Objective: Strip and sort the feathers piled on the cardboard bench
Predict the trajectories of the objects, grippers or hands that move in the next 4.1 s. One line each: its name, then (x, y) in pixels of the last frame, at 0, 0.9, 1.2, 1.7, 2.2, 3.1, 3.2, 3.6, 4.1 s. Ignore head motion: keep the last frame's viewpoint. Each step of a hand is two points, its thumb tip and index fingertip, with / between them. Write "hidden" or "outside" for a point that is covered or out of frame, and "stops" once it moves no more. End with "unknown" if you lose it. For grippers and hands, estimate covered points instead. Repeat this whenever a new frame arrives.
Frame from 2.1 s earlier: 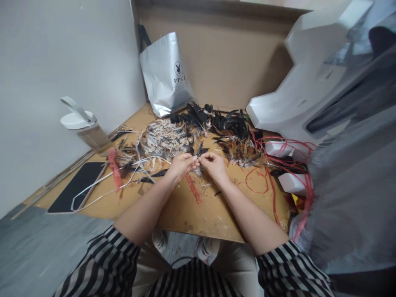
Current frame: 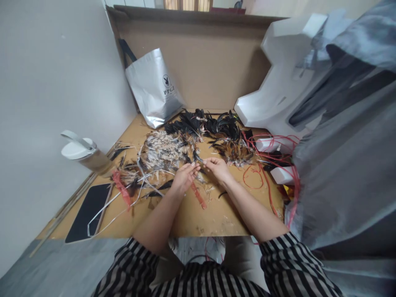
left hand: (196, 165)/(195, 164) (198, 166)/(197, 168) (198, 166)/(198, 166) (201, 167)/(200, 168) (201, 167)/(200, 169) (200, 166)/(198, 168) (200, 166)/(198, 168) (201, 167)/(198, 168) (203, 169)/(203, 172)
right hand: (204, 162)/(202, 164) (200, 168)/(197, 170) (203, 163)/(202, 168) (203, 167)/(202, 167) (202, 168)/(201, 169) (204, 164)/(203, 165) stops

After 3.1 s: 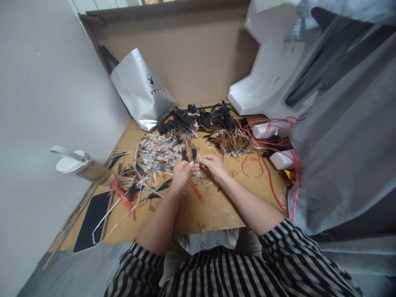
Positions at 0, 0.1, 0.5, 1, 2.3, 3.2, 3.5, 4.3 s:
curved black feather: hidden hidden hidden hidden hidden (199, 162) (194, 154) (191, 154)

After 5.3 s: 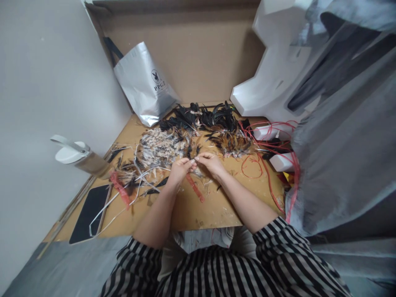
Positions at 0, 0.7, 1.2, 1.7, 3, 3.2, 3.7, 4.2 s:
small bunch of brown and black feathers: (190, 153) (182, 150) (190, 154) (189, 152) (184, 150) stops
small cream feather: hidden (200, 160) (200, 156) (194, 155) hidden hidden hidden hidden
left hand: (195, 161)/(194, 164) (187, 157)/(187, 158) (195, 162)/(195, 163) (194, 161)/(194, 161) (189, 157)/(188, 159) stops
right hand: (196, 158)/(196, 159) (203, 158)/(203, 159) (202, 154)/(202, 156) (197, 157)/(197, 158) (198, 163)/(200, 165) (200, 165)/(202, 165) (204, 160)/(203, 163) (211, 159)/(211, 161)

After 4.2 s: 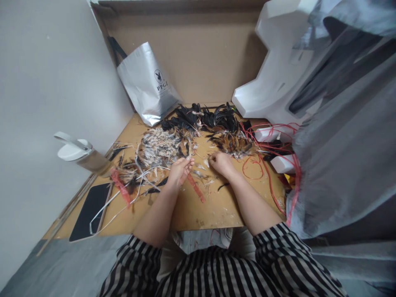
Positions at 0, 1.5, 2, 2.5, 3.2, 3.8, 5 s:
pale tan feather: (207, 163) (196, 153) (199, 154) hidden hidden hidden hidden
left hand: (191, 158)/(191, 159) (197, 161)/(197, 163) (198, 161)/(196, 165) (190, 157)/(190, 158) (195, 161)/(196, 161) stops
right hand: (212, 159)/(212, 161) (197, 158)/(197, 158) (198, 157)/(199, 159) (206, 166)/(206, 166) (198, 159)/(199, 159) (200, 158)/(201, 161) (199, 160)/(200, 163)

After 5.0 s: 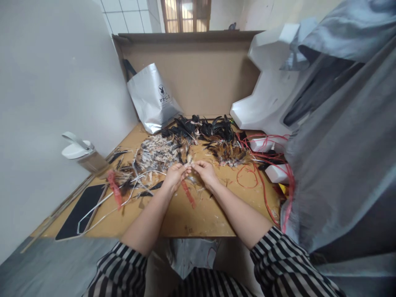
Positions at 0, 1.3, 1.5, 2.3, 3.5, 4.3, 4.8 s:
small bunch of brown and black feathers: (186, 156) (191, 159) (191, 157) (179, 151) (182, 152) (188, 158) (189, 158)
small grey-brown feather: hidden hidden hidden (191, 180) (198, 160) (193, 160) (194, 160)
left hand: (190, 165)/(189, 168) (195, 167)/(194, 168) (197, 165)/(195, 168) (182, 156)/(183, 159) (186, 159)/(187, 161) (192, 164)/(192, 166) (195, 165)/(194, 168)

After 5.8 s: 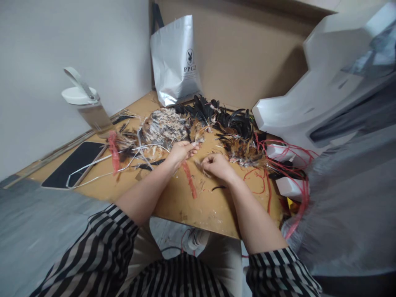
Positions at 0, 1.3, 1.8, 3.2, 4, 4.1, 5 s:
small bunch of brown and black feathers: (196, 134) (200, 142) stops
thin brown feather: (200, 166) (207, 147) (206, 145) hidden hidden hidden hidden
left hand: (198, 144)/(196, 147) (202, 150)/(204, 150) (205, 153)/(205, 156) (201, 151)/(203, 150) stops
right hand: (202, 165)/(203, 169) (207, 149)/(207, 151) (207, 149)/(207, 152) (205, 148)/(205, 149) stops

